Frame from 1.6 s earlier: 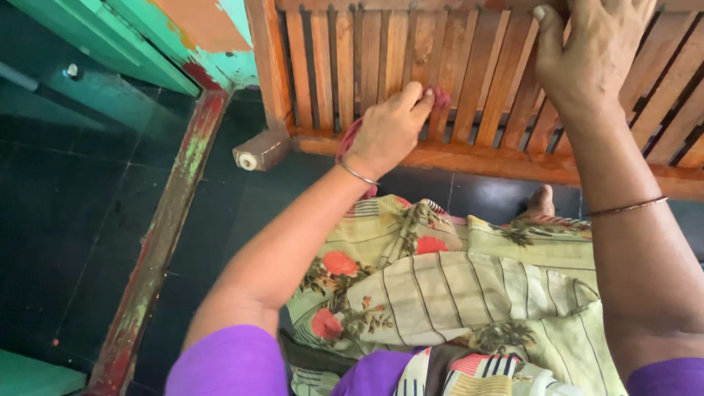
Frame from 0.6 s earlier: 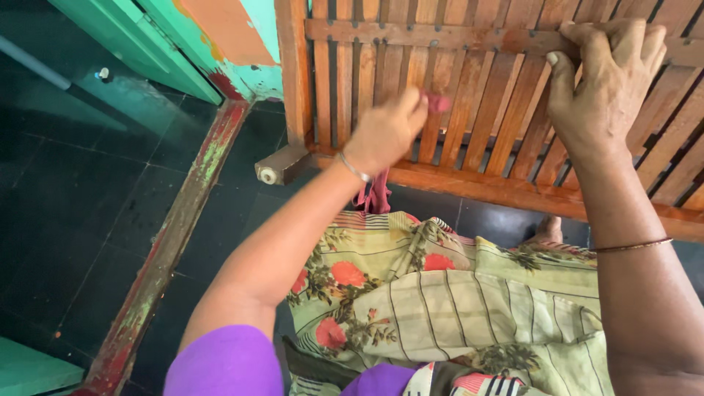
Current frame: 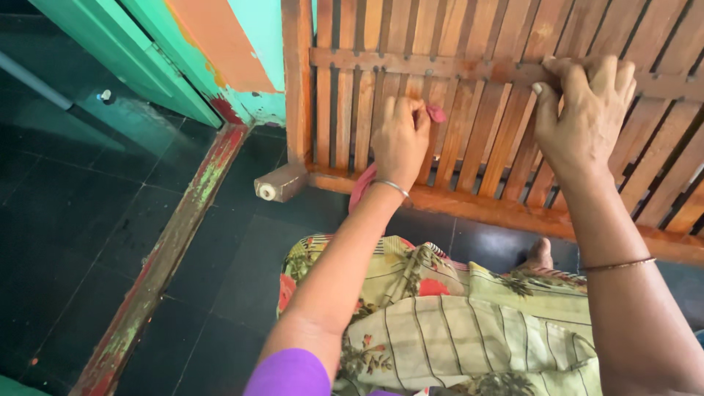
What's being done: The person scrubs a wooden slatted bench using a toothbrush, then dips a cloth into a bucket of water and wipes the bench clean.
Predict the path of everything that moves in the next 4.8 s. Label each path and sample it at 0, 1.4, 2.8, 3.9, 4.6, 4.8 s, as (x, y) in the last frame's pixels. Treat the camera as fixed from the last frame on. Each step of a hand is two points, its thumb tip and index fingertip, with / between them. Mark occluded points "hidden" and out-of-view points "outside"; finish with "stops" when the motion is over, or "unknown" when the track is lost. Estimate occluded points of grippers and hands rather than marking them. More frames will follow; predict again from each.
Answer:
pinkish-red cloth: (365, 183) (372, 176) (374, 199) (386, 209) (387, 206) (389, 203)
left hand: (423, 106)/(417, 105) (427, 75)/(418, 84) (378, 156)/(379, 156) (390, 172)/(390, 168) (394, 113)/(391, 93) (393, 140)/(396, 120)
right hand: (546, 97)/(553, 79) (538, 86)/(547, 71) (555, 110)/(557, 92) (557, 111)/(561, 95) (550, 110)/(557, 94) (549, 111)/(555, 93)

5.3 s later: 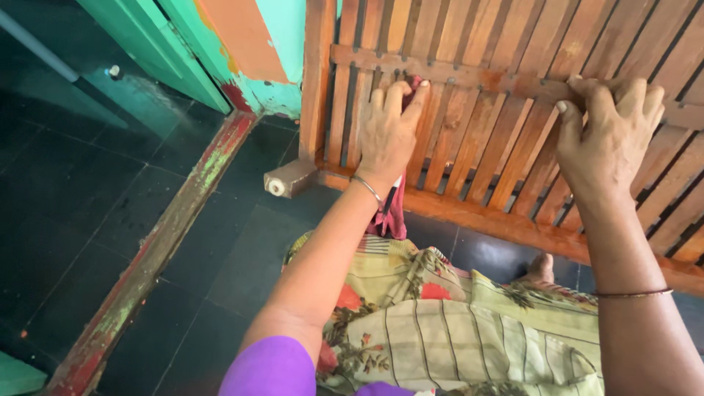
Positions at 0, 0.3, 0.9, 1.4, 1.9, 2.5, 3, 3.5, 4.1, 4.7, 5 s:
pinkish-red cloth: (394, 204) (391, 206) (389, 198) (386, 198) (393, 210) (382, 191) (383, 188) (384, 201) (366, 191) (342, 189) (357, 173)
left hand: (412, 110)/(428, 85) (415, 106)/(427, 83) (383, 119)/(389, 94) (392, 139)/(395, 112) (392, 168)/(380, 162) (372, 126)/(367, 118) (371, 143)/(379, 124) (383, 177)/(375, 168) (355, 166)/(346, 167) (320, 149)/(318, 138) (348, 165)/(341, 138)
right hand: (573, 117)/(580, 100) (573, 120)/(580, 102) (572, 134)/(578, 119) (575, 120)/(580, 103) (569, 124)/(575, 108) (570, 115)/(581, 103) (588, 116)/(584, 108) (573, 135)/(574, 118) (581, 133)/(577, 132) (572, 120)/(571, 114) unknown

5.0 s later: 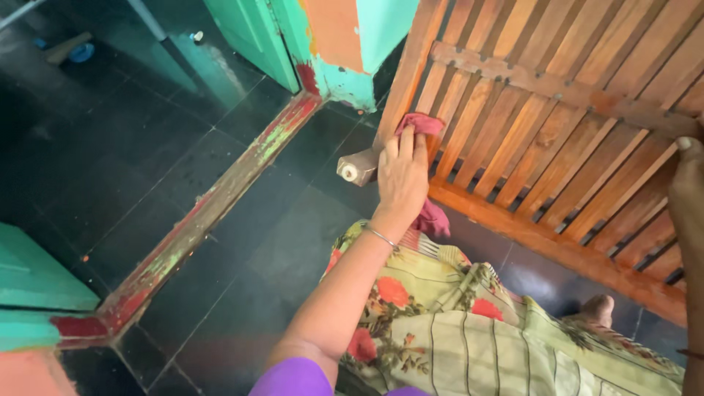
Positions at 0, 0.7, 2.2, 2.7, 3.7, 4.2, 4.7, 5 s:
pinkish-red cloth: (427, 165) (402, 155) (395, 148) (403, 144) (404, 167) (412, 220) (429, 170) (416, 166)
left hand: (419, 154)/(419, 127) (463, 96)/(438, 68) (476, 86)/(447, 48) (490, 90)/(476, 51) (472, 121)/(442, 75) (442, 158)/(420, 144) (448, 49)/(468, 19) (433, 74)/(450, 25)

